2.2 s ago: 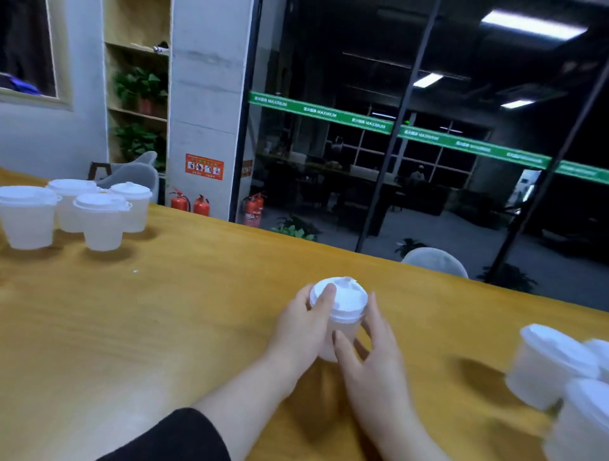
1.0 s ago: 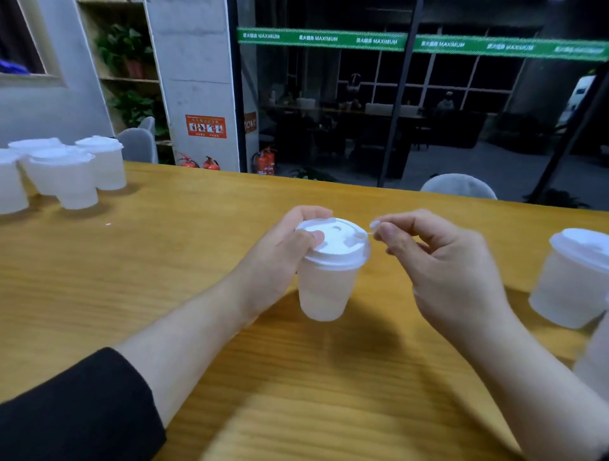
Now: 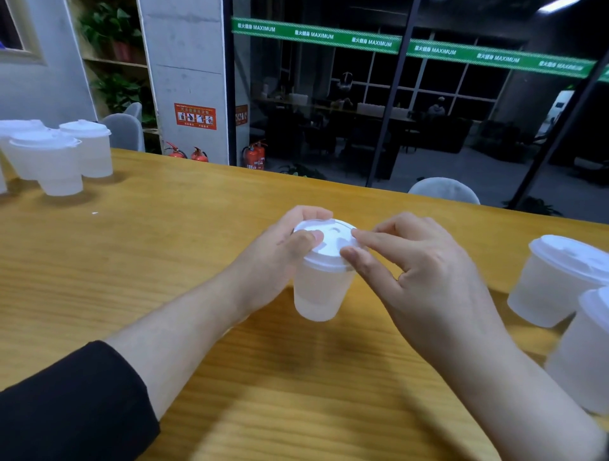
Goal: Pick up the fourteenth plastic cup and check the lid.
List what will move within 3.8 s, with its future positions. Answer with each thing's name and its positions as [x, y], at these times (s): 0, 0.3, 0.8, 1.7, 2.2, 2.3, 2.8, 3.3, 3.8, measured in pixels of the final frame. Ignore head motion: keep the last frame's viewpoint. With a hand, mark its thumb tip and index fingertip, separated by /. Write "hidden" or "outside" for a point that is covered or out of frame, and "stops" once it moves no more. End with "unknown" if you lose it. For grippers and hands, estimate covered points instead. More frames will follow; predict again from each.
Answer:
frosted plastic cup with white lid: [324, 270] [325, 270] [324, 270] [315, 262] [334, 233] [338, 239] [343, 248] stops
left hand: [319, 232]/[336, 219] [320, 232]/[336, 219] [320, 232]/[336, 219] [278, 189]/[318, 219] [316, 216]/[341, 241] [324, 224]/[348, 251] [325, 227]/[347, 257] [324, 214]/[344, 251] [321, 214]/[335, 239]
right hand: [359, 243]/[354, 233] [368, 241]/[358, 237] [358, 250]/[355, 238] [290, 259]/[322, 190] [338, 227]/[359, 171] [340, 240]/[351, 170] [340, 209]/[351, 169] [345, 222]/[361, 165] [356, 209]/[387, 162]

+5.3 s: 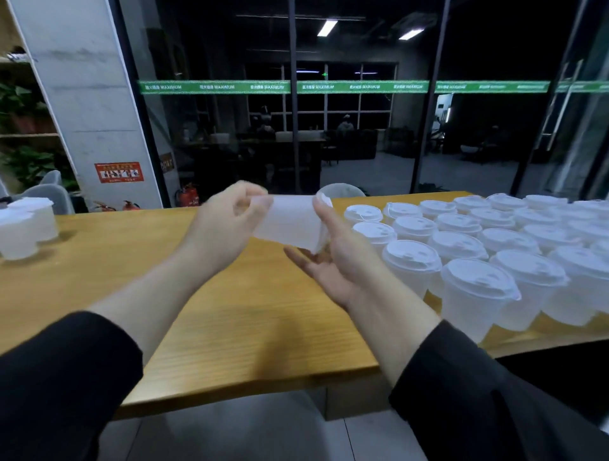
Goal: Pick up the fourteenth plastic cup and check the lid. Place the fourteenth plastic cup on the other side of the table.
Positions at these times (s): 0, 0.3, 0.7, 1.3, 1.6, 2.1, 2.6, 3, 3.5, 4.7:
frosted plastic cup with white lid: [290, 221] [298, 247] [309, 240] [316, 227] stops
frosted plastic cup with white lid: hidden hidden hidden hidden outside outside outside [77, 241] [204, 251] [200, 255]
left hand: [267, 193]/[271, 199] [258, 229]/[274, 240] [275, 219]/[290, 234] [240, 219]/[255, 229] [47, 228]/[70, 233] outside outside [22, 220]/[49, 235] [186, 220]/[195, 236] [192, 231]/[210, 230]
right hand: [312, 196]/[304, 209] [275, 235]/[311, 207] [322, 228]/[314, 236] [299, 223]/[290, 227] [153, 220]/[152, 220] outside outside [63, 249]/[78, 225] [201, 265]/[206, 237] [215, 234]/[211, 239]

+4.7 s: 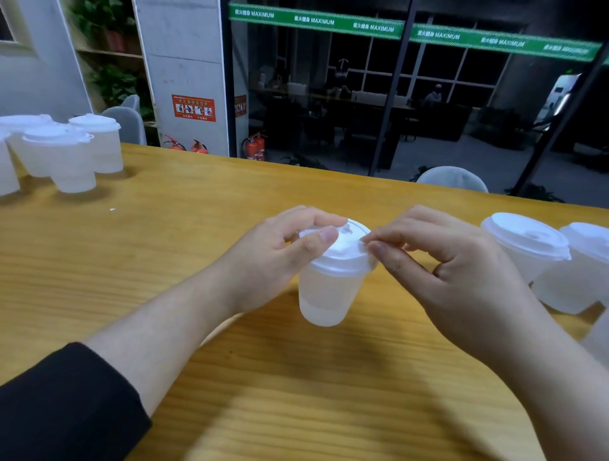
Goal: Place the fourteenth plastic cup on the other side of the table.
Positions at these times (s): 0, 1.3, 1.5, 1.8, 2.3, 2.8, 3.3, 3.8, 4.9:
frosted plastic cup with white lid: [334, 273] [335, 250] [363, 211] [382, 237] [386, 233] [379, 221] [380, 216] [378, 228] hidden
left hand: [331, 226]/[352, 224] [298, 196]/[330, 224] [330, 196]/[363, 219] [359, 226]/[395, 251] [359, 219]/[388, 244] [349, 199]/[373, 223] [342, 188]/[356, 213] [338, 199]/[360, 229] unknown
right hand: [377, 244]/[362, 247] [317, 250]/[337, 188] [365, 191]/[388, 150] [375, 219]/[381, 163] [382, 225]/[385, 150] [388, 209]/[400, 140] [382, 188]/[388, 172] [424, 201]/[402, 176] unknown

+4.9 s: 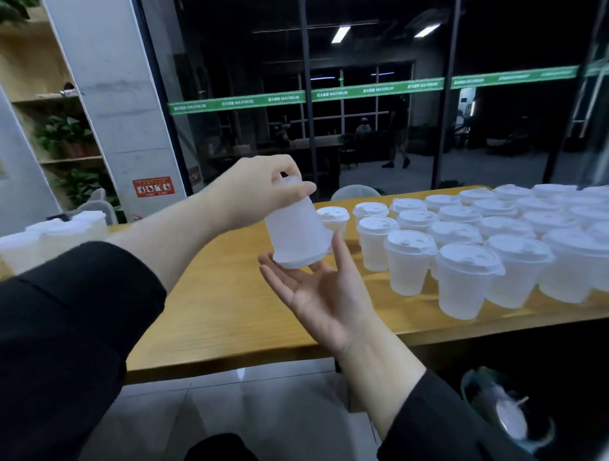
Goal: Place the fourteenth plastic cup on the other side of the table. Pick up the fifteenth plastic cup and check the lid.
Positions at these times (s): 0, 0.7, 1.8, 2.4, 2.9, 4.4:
frosted plastic cup with white lid: [296, 224] [333, 252] [298, 237] stops
frosted plastic cup with white lid: hidden hidden outside outside outside [223, 255]
left hand: [312, 182]/[299, 189] [295, 232]/[310, 245] [55, 250]/[80, 258] outside outside [215, 229]/[230, 230]
right hand: [326, 227]/[287, 241] [324, 236]/[337, 238] [168, 228]/[162, 235] outside outside [236, 246]/[236, 246]

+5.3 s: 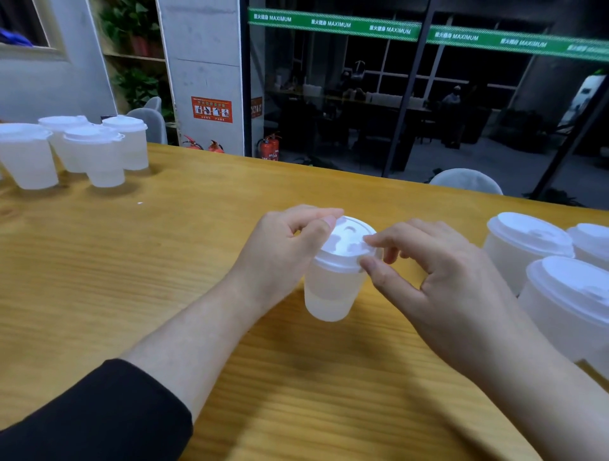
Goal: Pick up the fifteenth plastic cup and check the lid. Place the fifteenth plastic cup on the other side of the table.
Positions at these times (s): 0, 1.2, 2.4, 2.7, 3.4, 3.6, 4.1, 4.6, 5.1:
frosted plastic cup with white lid: [338, 269] [358, 231] [359, 235] [359, 226] [452, 173] [506, 205] outside outside outside
left hand: [325, 218]/[345, 214] [347, 217]/[366, 234] [354, 216]/[378, 239] [326, 196]/[340, 216] outside/[507, 45] unknown
right hand: [370, 257]/[366, 249] [374, 213]/[382, 147] [354, 237]/[369, 177] [360, 207]/[375, 178] outside/[541, 181] outside unknown

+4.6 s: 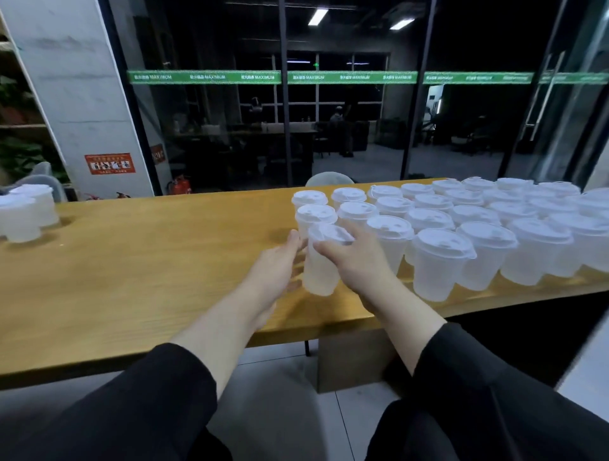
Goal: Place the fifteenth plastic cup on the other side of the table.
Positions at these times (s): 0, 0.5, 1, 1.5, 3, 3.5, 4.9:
frosted plastic cup with white lid: [325, 259] [338, 252] [351, 250] stops
frosted plastic cup with white lid: outside outside outside outside [123, 221] [196, 235] [195, 237]
left hand: [296, 232]/[317, 239] [310, 231]/[320, 246] [187, 198]/[201, 207] outside [85, 193]/[110, 206] [173, 202]/[182, 209] [177, 203]/[186, 198]
right hand: [316, 238]/[324, 229] [358, 240]/[352, 239] [280, 196]/[275, 193] [15, 224]/[14, 221] [109, 214]/[132, 213] [195, 235]/[212, 220] [190, 209]/[192, 209]

